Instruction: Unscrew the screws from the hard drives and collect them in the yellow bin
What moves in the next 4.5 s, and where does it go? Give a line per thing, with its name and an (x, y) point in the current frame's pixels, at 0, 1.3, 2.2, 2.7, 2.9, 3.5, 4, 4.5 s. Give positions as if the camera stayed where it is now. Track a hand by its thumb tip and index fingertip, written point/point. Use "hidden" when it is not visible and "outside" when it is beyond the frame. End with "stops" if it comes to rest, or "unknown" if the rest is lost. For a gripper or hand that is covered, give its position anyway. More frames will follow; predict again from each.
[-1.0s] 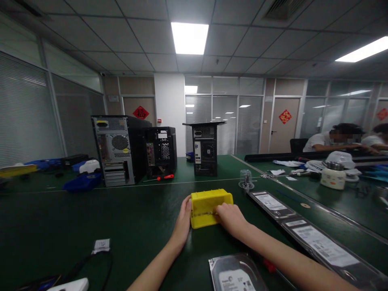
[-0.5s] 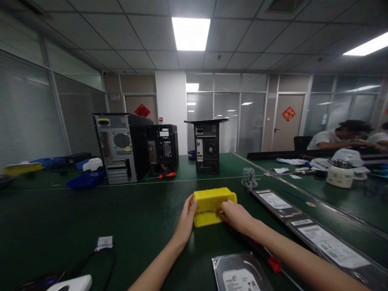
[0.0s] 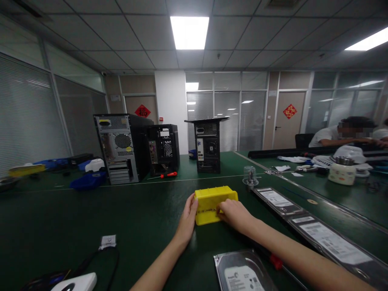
red and black screwdriver: (272, 259) (272, 259) (272, 259) (254, 254) (242, 227) (215, 199) (215, 201) (205, 207)
left hand: (197, 197)/(198, 193) (212, 244)/(219, 246) (220, 258)/(216, 235) (218, 260)/(215, 234) (221, 261)/(217, 236) (218, 255)/(221, 255) (218, 258)/(221, 257) (219, 261)/(221, 256)

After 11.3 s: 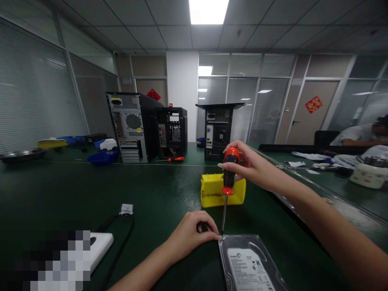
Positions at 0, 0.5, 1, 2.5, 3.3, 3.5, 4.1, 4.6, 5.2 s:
left hand: (223, 238)/(220, 238) (224, 241)/(221, 238) (220, 240)/(221, 235) (211, 246)/(206, 237) (217, 236)/(218, 235) (219, 236)/(218, 232) (222, 238)/(219, 236) stops

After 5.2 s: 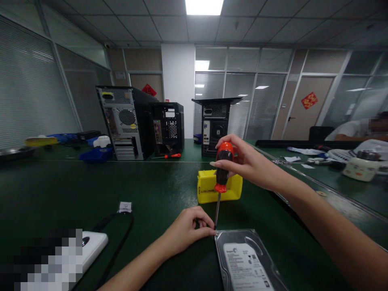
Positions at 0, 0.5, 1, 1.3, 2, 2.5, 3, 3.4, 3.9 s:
left hand: (218, 234)/(215, 231) (219, 234)/(218, 232) (219, 233)/(220, 234) (220, 232)/(218, 230) (215, 234)/(218, 231) (215, 242)/(217, 231) (215, 242)/(217, 232) (213, 239)/(218, 232) (211, 234)/(218, 233)
right hand: (215, 164)/(216, 150) (215, 164)/(217, 150) (214, 164)/(216, 151) (216, 162)/(218, 149) (215, 163)/(218, 150) (214, 164)/(216, 150) (214, 164)/(216, 151) (215, 165)/(215, 150) (227, 164)/(213, 148)

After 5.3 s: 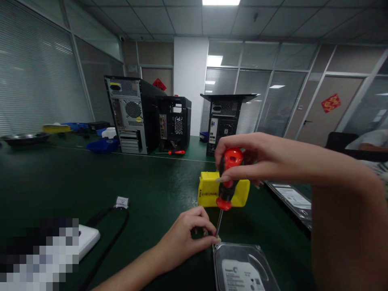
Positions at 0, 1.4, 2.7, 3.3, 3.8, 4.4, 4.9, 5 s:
small screw: (215, 245) hidden (222, 246) (222, 246) (222, 247) (220, 249) (221, 250) (221, 252)
left hand: (219, 241)/(217, 241) (223, 240)/(222, 240) (223, 238)/(223, 240) (223, 238)/(225, 240) (223, 239)/(225, 240) (221, 237)/(223, 234) (222, 240)/(222, 238) (222, 238)/(222, 238)
right hand: (222, 179)/(221, 172) (237, 186)/(218, 176) (235, 173)/(207, 167) (230, 180)/(212, 173) (232, 172)/(209, 177) (230, 175)/(207, 173) (227, 183)/(216, 182) (230, 174)/(214, 180)

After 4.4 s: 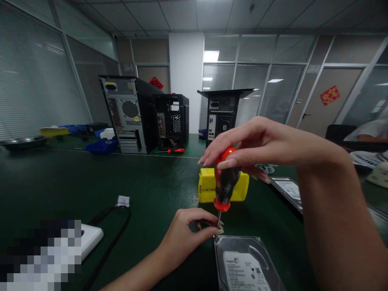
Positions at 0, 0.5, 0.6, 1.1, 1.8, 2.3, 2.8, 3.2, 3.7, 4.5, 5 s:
right hand: (225, 167)/(204, 167) (222, 175)/(212, 175) (225, 166)/(210, 173) (228, 158)/(203, 159) (221, 180)/(212, 175) (241, 162)/(221, 168) (232, 174)/(217, 168) (216, 168)/(213, 169) (241, 169)/(210, 165) (216, 162)/(198, 168) (229, 164)/(202, 161)

